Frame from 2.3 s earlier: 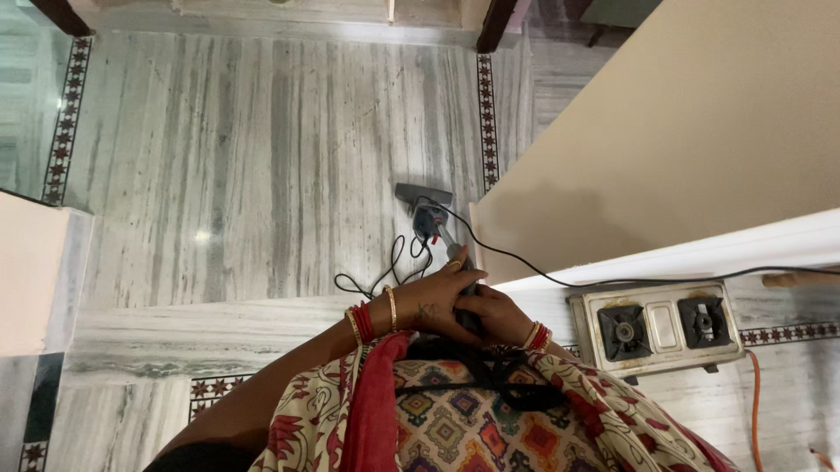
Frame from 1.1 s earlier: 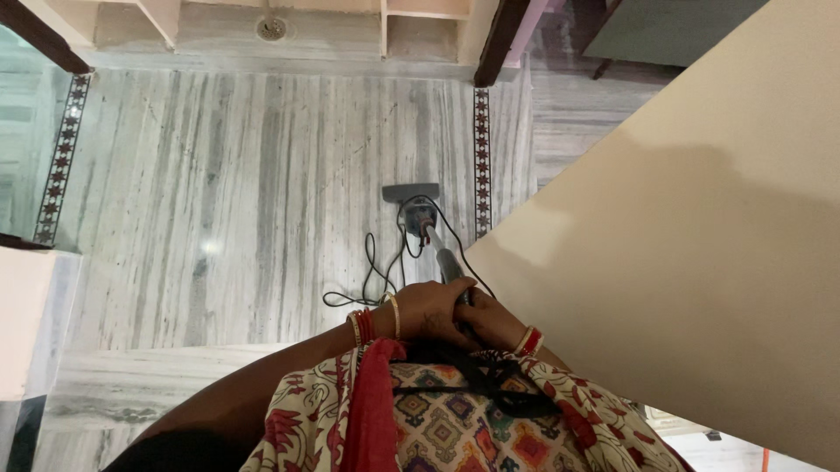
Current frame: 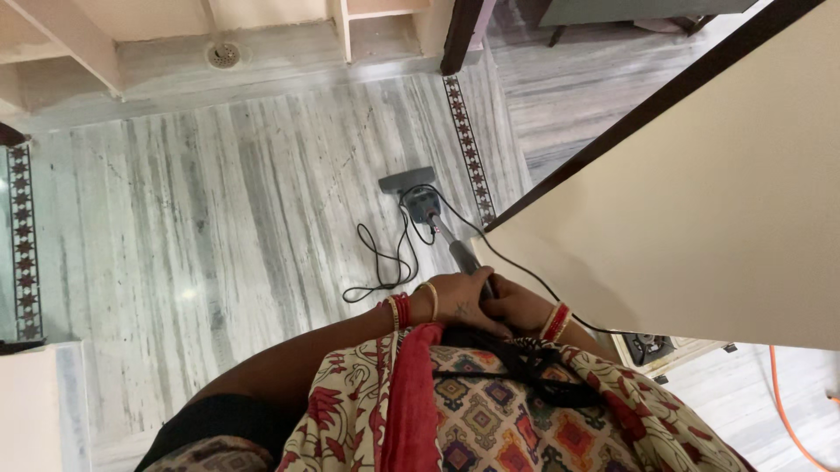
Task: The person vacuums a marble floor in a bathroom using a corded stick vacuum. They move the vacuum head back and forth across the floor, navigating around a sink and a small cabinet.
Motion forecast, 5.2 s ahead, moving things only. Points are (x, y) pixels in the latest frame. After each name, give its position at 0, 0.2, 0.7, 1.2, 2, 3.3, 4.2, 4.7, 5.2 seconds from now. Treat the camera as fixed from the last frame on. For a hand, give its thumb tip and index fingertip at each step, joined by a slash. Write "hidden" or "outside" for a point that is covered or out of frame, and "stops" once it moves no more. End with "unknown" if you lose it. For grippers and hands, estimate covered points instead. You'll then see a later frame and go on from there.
grey corded stick vacuum: (427, 211) (424, 205) (448, 229) (413, 205) (396, 211) (408, 200) (434, 205) (433, 227) (474, 181)
left hand: (499, 341)/(485, 277) (491, 329)/(472, 295) (495, 321)/(487, 284) (496, 329)/(484, 272) (459, 322)/(446, 255) (477, 319)/(465, 255) (429, 222)/(429, 208) (481, 245)/(443, 206) (507, 184)/(480, 151)
right hand: (485, 309)/(473, 289) (468, 322)/(468, 296) (540, 327)/(532, 311) (468, 301)/(466, 291) (441, 272)/(436, 276) (448, 281)/(441, 279) (478, 257)/(482, 258) (463, 204)/(427, 228) (471, 154)/(443, 165)

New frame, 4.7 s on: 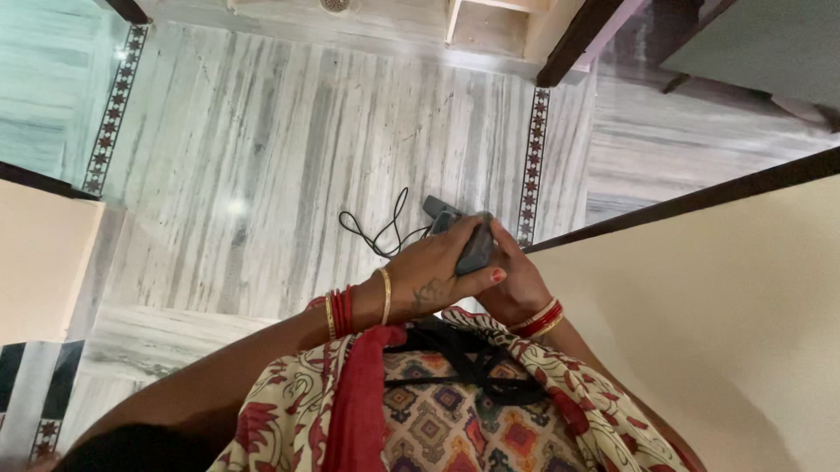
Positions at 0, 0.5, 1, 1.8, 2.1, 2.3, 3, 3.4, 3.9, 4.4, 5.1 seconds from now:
grey corded stick vacuum: (459, 233) (520, 199) (438, 205) (433, 186) (420, 199) (419, 186) (421, 190) (425, 190) (430, 166) (440, 182) (469, 108)
left hand: (501, 276)/(478, 216) (554, 216)/(538, 167) (544, 266)/(533, 217) (473, 305)/(490, 234) (469, 317)/(478, 245) (453, 320)/(465, 244) (461, 323)/(466, 243) (464, 325)/(467, 257) (447, 314)/(463, 243) (467, 315)/(474, 238) (514, 211)/(514, 169)
right hand: (500, 219)/(455, 230) (525, 170)/(492, 172) (520, 218)/(506, 208) (459, 261)/(461, 241) (459, 274)/(457, 244) (444, 277)/(448, 249) (455, 281)/(457, 248) (457, 282)/(463, 255) (440, 271)/(448, 246) (465, 268)/(468, 238) (511, 176)/(503, 173)

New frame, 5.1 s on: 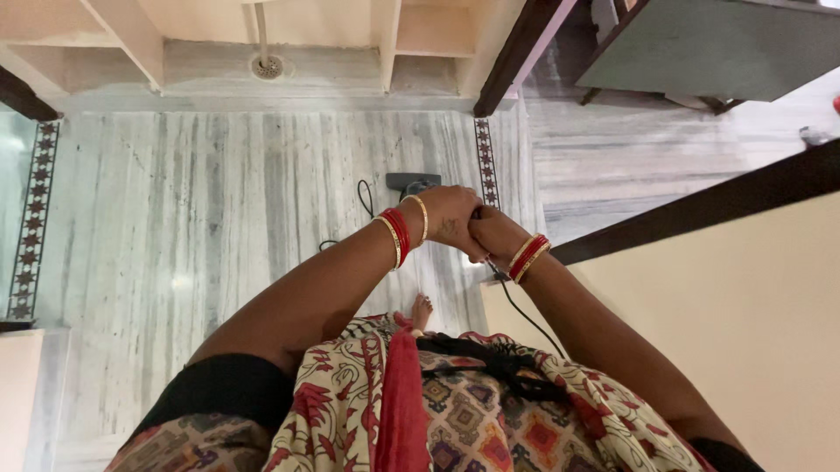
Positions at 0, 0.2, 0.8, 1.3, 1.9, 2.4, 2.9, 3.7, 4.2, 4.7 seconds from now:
grey corded stick vacuum: (415, 186) (395, 185) (407, 177) (410, 168) (407, 172) (449, 176) (552, 134) (411, 152) (414, 151) (406, 128)
left hand: (476, 267)/(466, 230) (474, 254)/(463, 215) (489, 165)/(460, 159) (496, 129)/(479, 124) (508, 137)/(488, 135) (555, 159)/(544, 157) (569, 161)/(555, 131) (470, 125)/(478, 108) (461, 148)/(484, 100) (447, 191)/(478, 132)
right hand: (466, 235)/(458, 233) (463, 233)/(464, 219) (464, 133)/(461, 141) (467, 91)/(468, 106) (483, 99)/(483, 109) (538, 122)/(536, 126) (541, 125)/(548, 132) (444, 115)/(440, 113) (449, 111)/(451, 118) (440, 155)/(436, 150)

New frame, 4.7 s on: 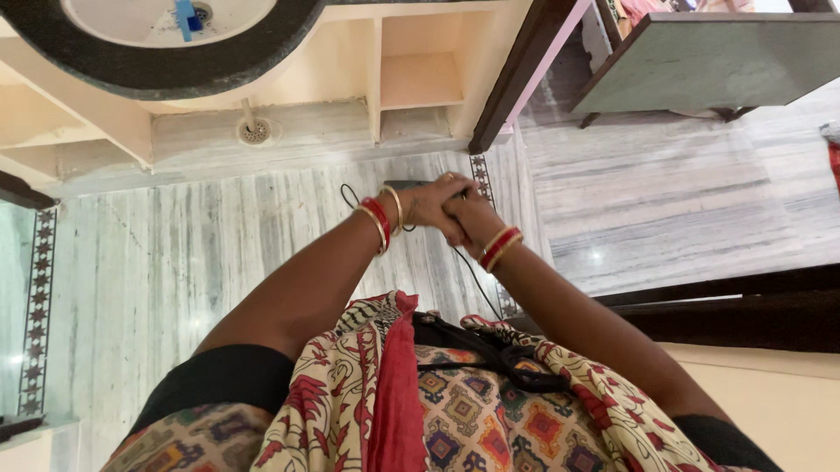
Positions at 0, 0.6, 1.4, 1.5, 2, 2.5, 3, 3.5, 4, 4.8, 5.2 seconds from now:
grey corded stick vacuum: (409, 187) (422, 224) (421, 223) (423, 220) (443, 213) (488, 261) (460, 299) (371, 235) (461, 202) (508, 278) (445, 225)
left hand: (455, 244)/(480, 183) (470, 318)/(479, 232) (468, 324)/(455, 236) (463, 330)/(454, 238) (445, 263)/(421, 206) (414, 256)/(399, 229) (408, 257)/(410, 233) (339, 242)/(343, 219) (359, 243)/(367, 220) (451, 279)/(460, 254) (376, 250)/(383, 237)
right hand: (445, 210)/(440, 205) (456, 275)/(459, 241) (458, 282)/(462, 245) (452, 285)/(462, 247) (513, 234)/(509, 219) (598, 307)/(592, 271) (597, 308)/(553, 276) (573, 193)/(526, 198) (621, 248)/(593, 239) (665, 302)/(628, 272) (688, 294)/(642, 289)

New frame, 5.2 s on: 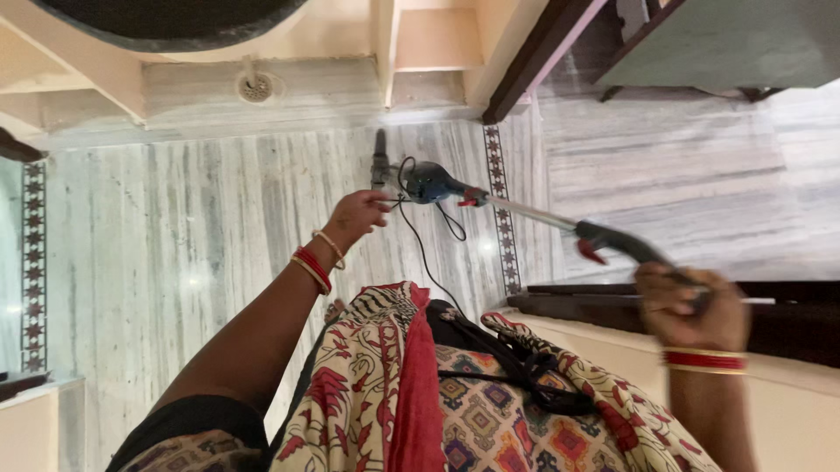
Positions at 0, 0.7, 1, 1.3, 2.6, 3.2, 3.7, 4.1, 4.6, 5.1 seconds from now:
grey corded stick vacuum: (453, 190) (398, 200) (394, 197) (383, 177) (367, 199) (395, 219) (378, 204) (356, 180) (371, 168) (374, 160)
left hand: (380, 212)/(388, 200) (419, 225)/(424, 239) (434, 232)/(440, 254) (449, 233)/(439, 240) (443, 260)/(448, 250) (489, 241)/(480, 216) (478, 213)/(463, 163) (446, 230)/(446, 150) (422, 279)/(443, 226) (417, 269)/(436, 210)
right hand: (691, 270)/(645, 264) (484, 288)/(486, 243) (463, 285)/(469, 238) (446, 270)/(457, 230) (441, 300)/(429, 281) (475, 263)/(472, 252) (440, 194)/(432, 185) (412, 185)/(402, 168) (400, 237)/(394, 226) (395, 231)/(392, 230)

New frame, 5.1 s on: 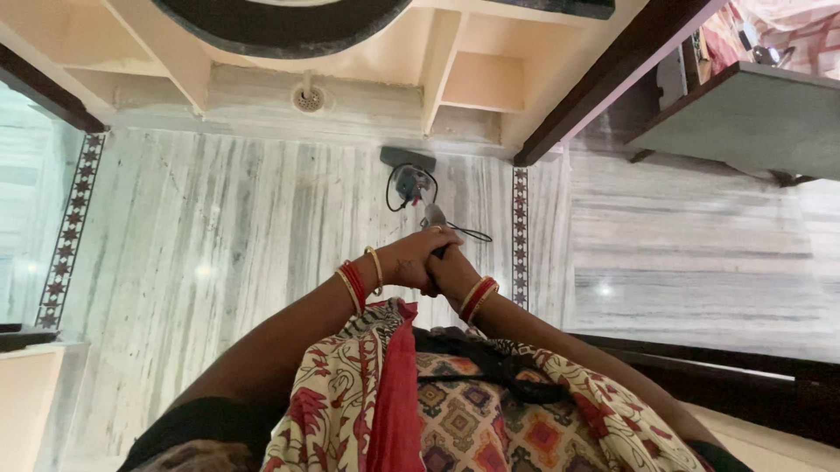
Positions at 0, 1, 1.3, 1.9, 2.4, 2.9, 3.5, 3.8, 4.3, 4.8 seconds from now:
grey corded stick vacuum: (413, 187) (413, 190) (419, 218) (420, 203) (420, 201) (423, 198) (430, 224) (441, 207) (473, 207) (488, 231)
left hand: (437, 297)/(464, 243) (469, 297)/(472, 228) (489, 325)/(493, 259) (458, 286)/(471, 221) (468, 300)/(467, 220) (465, 271)/(454, 192) (485, 316)/(487, 228) (467, 282)/(484, 214) (483, 324)/(537, 254) (511, 293)/(534, 243)
right hand: (422, 257)/(419, 256) (447, 262)/(450, 239) (470, 279)/(476, 265) (442, 251)/(445, 222) (455, 266)/(459, 229) (447, 234)/(446, 202) (469, 275)/(472, 248) (458, 245)/(463, 222) (547, 293)/(555, 268) (558, 335)/(574, 308)

